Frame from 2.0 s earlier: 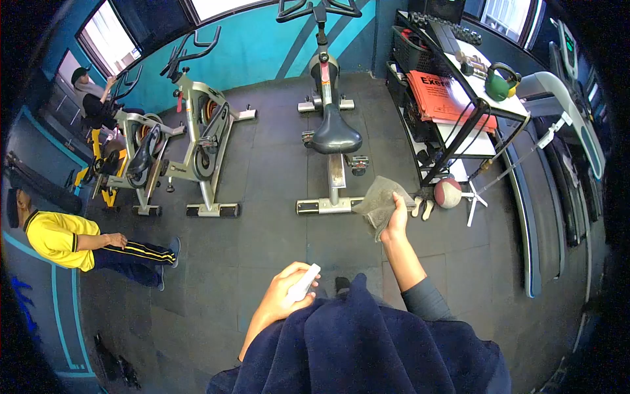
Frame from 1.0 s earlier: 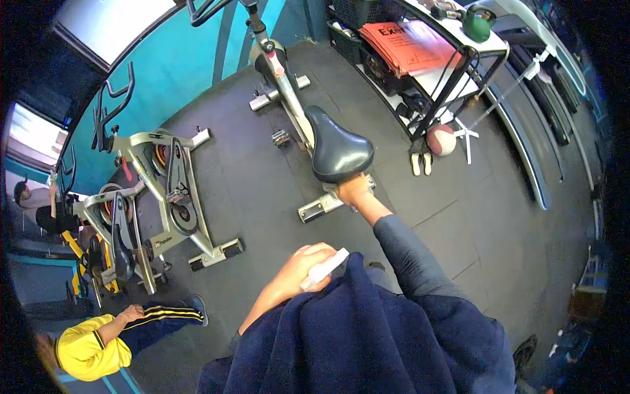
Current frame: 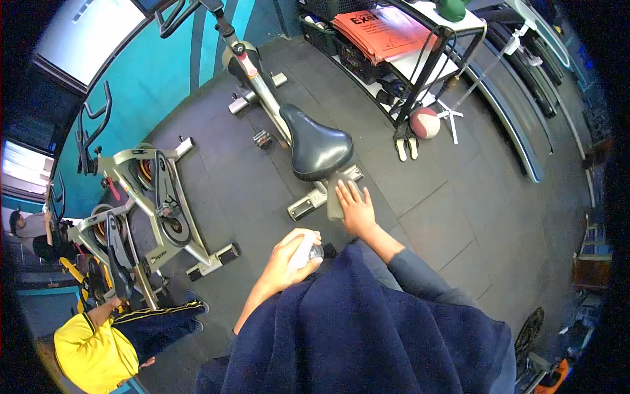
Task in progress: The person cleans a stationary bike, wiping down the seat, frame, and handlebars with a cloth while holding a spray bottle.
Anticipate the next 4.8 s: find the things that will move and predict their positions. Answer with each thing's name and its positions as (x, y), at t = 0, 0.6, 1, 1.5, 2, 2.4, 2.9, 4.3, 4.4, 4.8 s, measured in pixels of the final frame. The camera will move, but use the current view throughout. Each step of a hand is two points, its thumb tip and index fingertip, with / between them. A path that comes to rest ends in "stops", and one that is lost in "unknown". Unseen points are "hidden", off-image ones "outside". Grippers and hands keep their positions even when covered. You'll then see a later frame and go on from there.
clear spray bottle with white nozzle: (306, 253) (305, 263) (306, 260) (312, 256) (311, 257) (306, 252) (307, 257) (276, 245) (271, 245) (263, 239)
grey-green cleaning cloth: (342, 199) (340, 185) (338, 199) (342, 203) (333, 184) (342, 202) (341, 202) (340, 179) (336, 192) (335, 188)
left hand: (319, 260)/(318, 243) (320, 270)/(318, 255) (321, 265)/(319, 251) (326, 263)/(325, 247) (325, 264)/(324, 248) (319, 260)/(317, 242) (322, 264)/(320, 246) (292, 252)/(287, 232) (286, 251)/(280, 232) (278, 242)/(272, 225)
right hand: (343, 218)/(338, 188) (333, 193)/(328, 172) (340, 209)/(333, 187) (341, 223)/(335, 195) (328, 199)/(324, 176) (340, 216)/(335, 193) (339, 216)/(334, 194) (329, 190)/(329, 176) (337, 205)/(333, 185) (334, 194)/(330, 177)

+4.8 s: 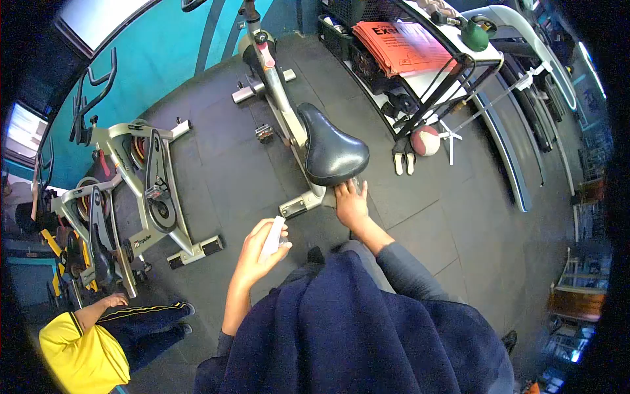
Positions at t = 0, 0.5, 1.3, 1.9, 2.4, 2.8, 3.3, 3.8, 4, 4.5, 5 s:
clear spray bottle with white nozzle: (274, 240) (280, 249) (293, 254) (303, 244) (297, 253) (292, 249) (269, 249) (272, 251) (268, 251) (272, 239) (266, 195)
grey-green cleaning cloth: (341, 195) (345, 206) (338, 190) (339, 200) (338, 200) (336, 196) (357, 198) (336, 161) (339, 160) (335, 149) (312, 116)
left hand: (290, 246)/(285, 227) (296, 256)/(290, 237) (307, 264)/(303, 243) (318, 253)/(315, 233) (311, 263)/(308, 244) (308, 258)/(304, 237) (284, 257)/(278, 235) (289, 262)/(284, 242) (283, 262)/(277, 241) (290, 251)/(284, 231) (284, 201)/(278, 184)
right hand: (339, 201)/(337, 183) (343, 221)/(339, 198) (333, 198)/(330, 182) (338, 212)/(333, 188) (339, 211)/(334, 191) (335, 208)/(333, 186) (392, 188)/(362, 194) (360, 158)/(366, 147) (371, 159)/(384, 139) (312, 164)/(315, 135) (301, 114)/(306, 102)

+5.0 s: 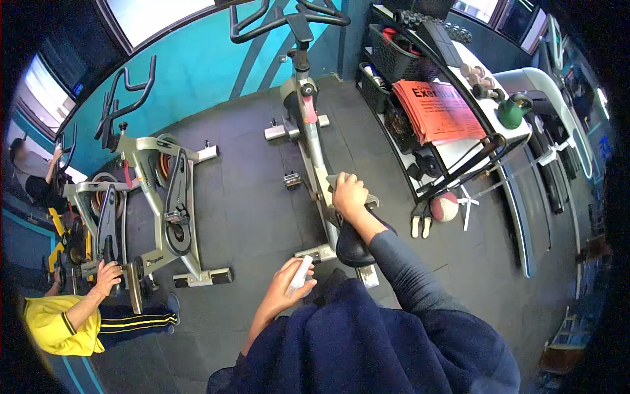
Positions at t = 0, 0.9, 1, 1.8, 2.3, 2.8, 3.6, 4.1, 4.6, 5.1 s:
clear spray bottle with white nozzle: (300, 275) (260, 204) (261, 197) (261, 210) (262, 219) (248, 206) (219, 188) (213, 131) (252, 50) (262, 43)
grey-green cleaning cloth: (348, 191) (349, 191) (357, 202) (353, 199) (384, 230) (363, 244) (361, 196) (368, 206) (369, 140) (366, 60)
left hand: (316, 284)/(312, 266) (265, 216)/(270, 202) (264, 208)/(271, 196) unknown
right hand: (338, 187)/(345, 175) (336, 203)/(341, 180) (339, 217)/(345, 188) (341, 191)/(358, 181) (372, 226)/(387, 216) (339, 241)/(363, 228) (353, 173)/(365, 188) (356, 182)/(368, 199) (386, 124)/(378, 129) (391, 57)/(375, 46)

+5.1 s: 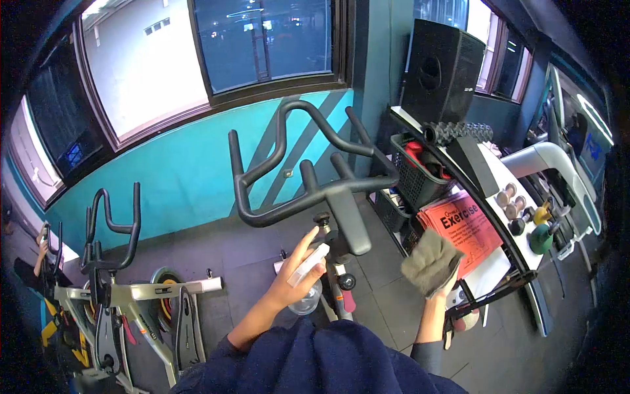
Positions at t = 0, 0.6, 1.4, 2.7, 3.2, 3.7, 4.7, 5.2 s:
clear spray bottle with white nozzle: (307, 280) (300, 267) (285, 280) (294, 285) (285, 283) (284, 282) (282, 282) (288, 282)
grey-green cleaning cloth: (431, 262) (346, 218) (354, 238) (335, 202) (340, 216) (347, 227) (348, 235) (384, 265)
left hand: (325, 265)/(314, 228) (315, 263)/(308, 222) (299, 276)/(296, 243) (309, 283)/(307, 252) (301, 281)/(297, 252) unknown
right hand: (461, 258)/(444, 241) (334, 240)/(342, 206) (345, 263)/(350, 227) (323, 221)/(325, 188) (337, 231)/(328, 195) (340, 243)/(339, 204) (346, 250)/(358, 210) (377, 254)/(389, 241)

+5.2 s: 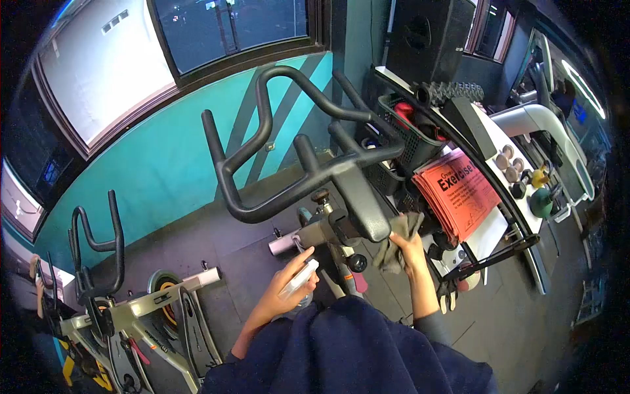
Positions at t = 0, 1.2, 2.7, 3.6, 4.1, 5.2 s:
clear spray bottle with white nozzle: (300, 284) (303, 283) (292, 296) (301, 289) stops
grey-green cleaning cloth: (397, 243) (370, 251) (324, 228) (331, 247) (317, 230) (347, 253)
left hand: (317, 283)/(311, 249) (319, 284)/(314, 252) (309, 295)/(303, 267) (317, 289)/(314, 262) (315, 291)/(311, 263) (320, 293)/(317, 265)
right hand: (390, 233)/(399, 216) (358, 231)/(360, 216) (322, 234)/(321, 216) (335, 250)/(334, 231) (318, 223)/(325, 211) (328, 252)/(328, 234)

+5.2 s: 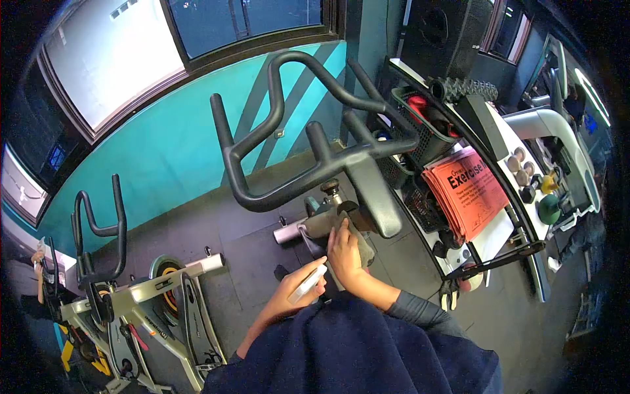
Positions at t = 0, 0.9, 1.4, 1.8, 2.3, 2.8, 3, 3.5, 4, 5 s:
clear spray bottle with white nozzle: (308, 286) (313, 288) (319, 287) (321, 285) (319, 286) (321, 285) (319, 285) (320, 285) (320, 285) (310, 283)
grey-green cleaning cloth: (354, 246) (353, 246) (361, 250) (397, 243) (368, 250) (373, 246) (365, 252) (363, 253) (359, 253) (357, 240)
left hand: (326, 288)/(323, 259) (330, 289)/(330, 261) (336, 290)/(336, 262) (338, 288)/(338, 259) (336, 289)/(335, 261) (337, 287)/(337, 259) (335, 288)/(335, 260) (336, 288)/(337, 259) (336, 287)/(337, 260) (328, 285)/(325, 257)
right hand: (335, 245)/(336, 227) (336, 243)/(331, 223) (369, 254)/(358, 239) (402, 246)/(394, 228) (377, 251)/(370, 239) (383, 243)/(374, 236) (375, 250)/(366, 240) (371, 248)/(363, 239) (369, 252)/(362, 235) (340, 239)/(338, 227)

